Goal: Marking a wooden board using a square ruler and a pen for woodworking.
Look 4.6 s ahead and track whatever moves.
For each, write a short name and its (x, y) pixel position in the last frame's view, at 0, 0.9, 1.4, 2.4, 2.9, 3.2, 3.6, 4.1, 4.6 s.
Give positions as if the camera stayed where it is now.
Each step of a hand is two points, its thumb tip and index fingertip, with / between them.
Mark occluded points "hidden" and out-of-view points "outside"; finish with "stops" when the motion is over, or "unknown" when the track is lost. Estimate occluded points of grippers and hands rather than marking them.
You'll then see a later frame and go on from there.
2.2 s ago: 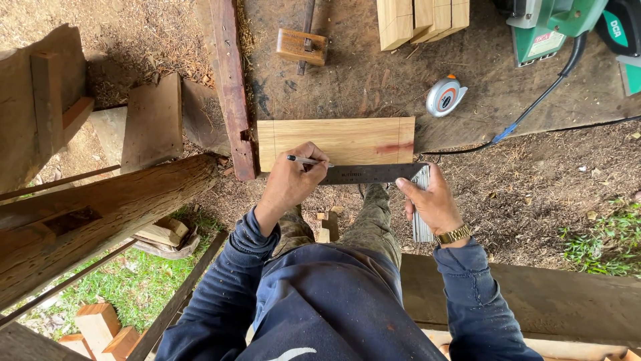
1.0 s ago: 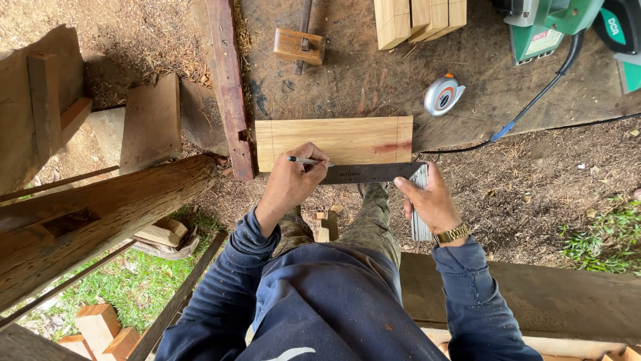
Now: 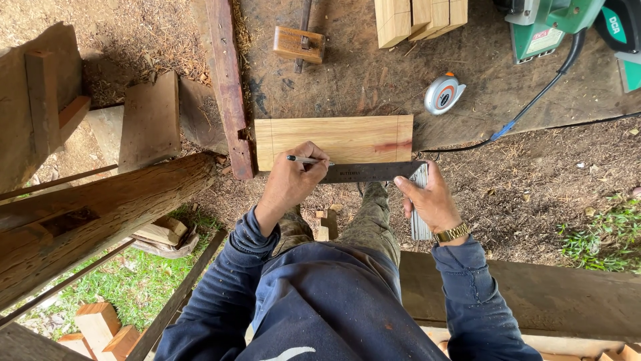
metal try square: (386, 172) (385, 173) (386, 174) (430, 171) (424, 172) (420, 172) (415, 171) stops
white pen with black cap: (309, 160) (310, 162) (317, 163) (307, 156) (304, 158) (300, 157) (296, 158) stops
left hand: (323, 163)/(325, 164) (323, 166)/(326, 165) (331, 163)/(321, 162) (326, 158)/(320, 165) (323, 162)/(319, 163) (321, 164)/(316, 163) (320, 161)/(312, 163) stops
right hand: (398, 178)/(409, 169) (398, 179)/(406, 168) (401, 181)/(410, 170) (456, 178)/(463, 167) (450, 179)/(457, 169) (447, 178)/(455, 168) stops

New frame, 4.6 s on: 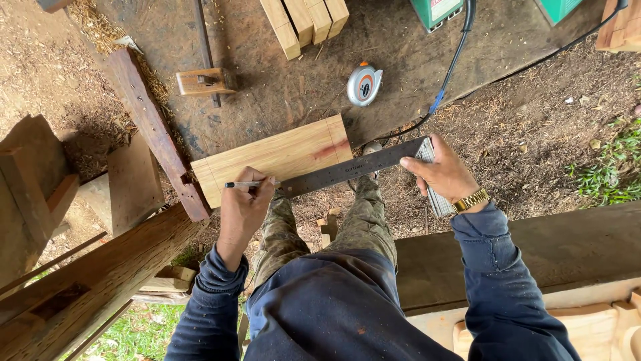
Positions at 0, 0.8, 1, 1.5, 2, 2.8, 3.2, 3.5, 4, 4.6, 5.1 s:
metal try square: (376, 162) (341, 188) (338, 188) (333, 188) (333, 187) (329, 187) (329, 188) (329, 189) (331, 189) (337, 187) (349, 182)
white pen with black cap: (248, 185) (236, 233) (235, 233) (232, 235) (231, 233) (229, 233) (230, 233) (230, 233) (232, 232) (220, 240) (271, 195)
left hand: (272, 179)/(268, 186) (250, 222)/(242, 217) (246, 223)/(240, 218) (244, 223)/(238, 218) (245, 222)/(237, 216) (243, 221)/(235, 215) (245, 221)/(235, 216) (246, 221)/(236, 217) (247, 221)/(237, 216) (224, 225)/(217, 214) (282, 195)/(284, 195)
right hand: (405, 161)/(415, 150) (375, 186)/(381, 173) (371, 186)/(376, 172) (366, 185)/(374, 170) stops

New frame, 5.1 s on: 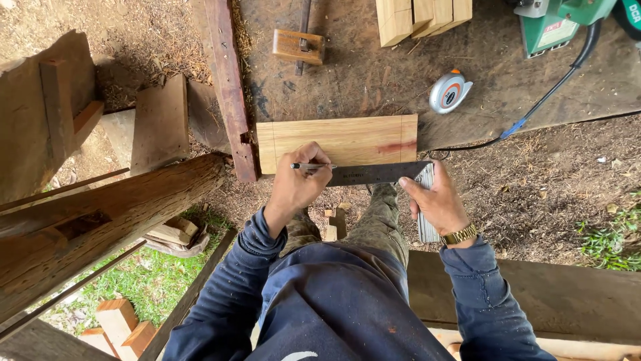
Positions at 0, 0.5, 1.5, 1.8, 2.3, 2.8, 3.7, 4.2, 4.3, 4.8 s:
metal try square: (387, 173) (386, 174) (436, 177) (438, 172) (424, 171) (426, 169) (427, 172) (454, 182) (399, 157) (342, 134)
white pen with black cap: (311, 165) (313, 166) (312, 163) (311, 163) (302, 165) (301, 164) (300, 164) (258, 195) (271, 194) (328, 190)
left hand: (322, 168)/(324, 169) (325, 169)/(326, 170) (322, 168)/(324, 167) (324, 166)/(324, 166) (316, 168)/(317, 168) (315, 166)/(317, 166) (313, 168)/(316, 168) (278, 194)/(292, 204) (309, 214)/(322, 226) (345, 194)/(345, 206)
right hand: (403, 180)/(414, 172) (403, 180)/(414, 169) (468, 184)/(475, 180) (468, 180)/(477, 173) (454, 176)/(462, 166) (456, 175)/(467, 168) (459, 178)/(460, 172) (429, 271)/(451, 246) (382, 244)/(382, 222) (364, 199)/(345, 172)

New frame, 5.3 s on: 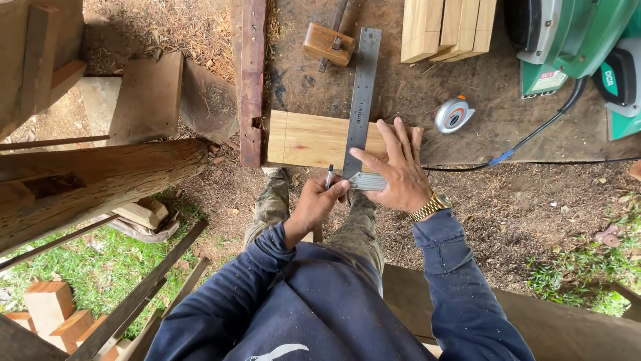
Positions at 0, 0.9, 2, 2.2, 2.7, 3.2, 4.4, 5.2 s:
metal try square: (359, 124) (358, 123) (359, 123) (359, 123) (410, 147) (487, 191) (367, 225) (322, 220)
white pen with black cap: (330, 176) hidden (325, 195) (327, 194) (285, 127) (299, 96) (358, 65) (365, 57)
wooden board with red streak: (342, 142) (342, 142) (342, 142) (342, 142) (342, 142) (346, 132) (345, 85) (345, 85)
left hand: (347, 184)/(346, 194) (324, 178)/(329, 197) (337, 186)/(339, 174) (338, 183)/(340, 172) (305, 157)/(292, 125) (303, 160)/(308, 109) (365, 71)/(370, 70) (371, 70)/(371, 67)
right hand: (367, 191)/(351, 152) (368, 190)/(349, 156) (372, 191)/(350, 156) (372, 192)/(350, 157) (420, 193)/(428, 184) (507, 218)/(472, 219) (374, 261)/(362, 261) (322, 260)/(307, 249)

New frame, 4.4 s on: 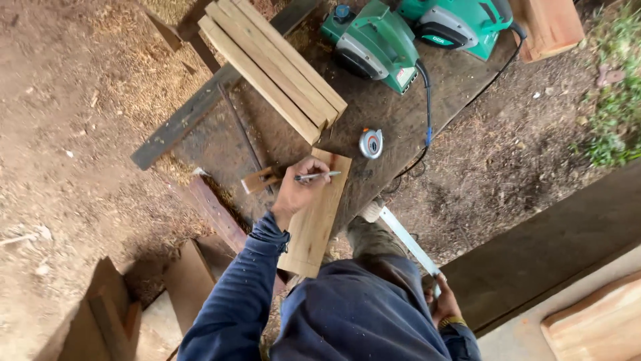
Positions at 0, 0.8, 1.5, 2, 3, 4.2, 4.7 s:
metal try square: (413, 247) (380, 265) (383, 268) (384, 269) (386, 270) (384, 263) (383, 262)
white pen with black cap: (317, 175) (318, 170) (319, 172) (320, 175) (319, 176) (317, 194) (316, 194)
left hand: (324, 175)/(326, 172) (326, 173)/(326, 172) (328, 175)/(328, 174) (329, 177)/(330, 175) (327, 178)/(328, 177) (323, 197)/(325, 195) (324, 197)/(325, 197)
right hand: (440, 271)/(431, 277) (404, 296)/(387, 295) (399, 302)/(397, 299) (411, 300)/(395, 299) (414, 298)/(398, 298) (393, 302)/(403, 288) (395, 300)/(400, 289)

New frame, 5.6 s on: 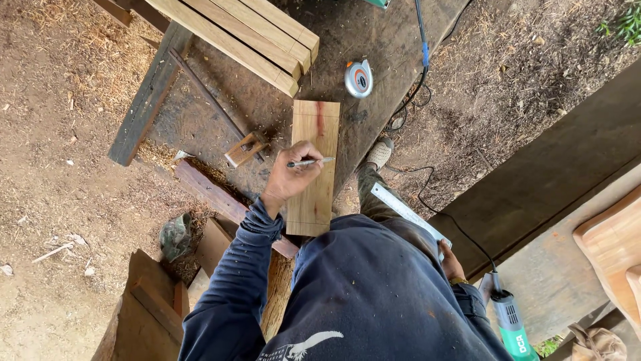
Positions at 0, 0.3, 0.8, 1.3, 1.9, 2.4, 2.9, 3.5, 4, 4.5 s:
metal try square: (412, 217) (413, 215) (410, 219) (411, 209) (465, 130) (474, 26) outside stops
white pen with black cap: (309, 162) (309, 161) (306, 160) (279, 155) (295, 151) (265, 178) (275, 242) (279, 224) (241, 208) hidden
wooden board with red streak: (312, 168) (312, 168) (312, 168) (287, 149) (302, 144) (319, 136) (314, 136) stops
left hand: (318, 163)/(319, 162) (320, 162)/(317, 163) (317, 162)/(316, 161) (314, 174)/(296, 158) (321, 192)/(301, 157) (321, 190)/(280, 173) (274, 234)/(271, 231) (280, 213)/(280, 211) (242, 199)/(243, 197) (270, 233)/(275, 238)
right hand: (446, 238)/(432, 242) (446, 238)/(434, 241) (440, 243)/(432, 246) (445, 231)/(429, 236) (493, 164)/(473, 176) (505, 54)/(489, 66) outside/(449, 14) (483, 59)/(460, 82) (340, 131)/(343, 103) (319, 117)/(326, 80)

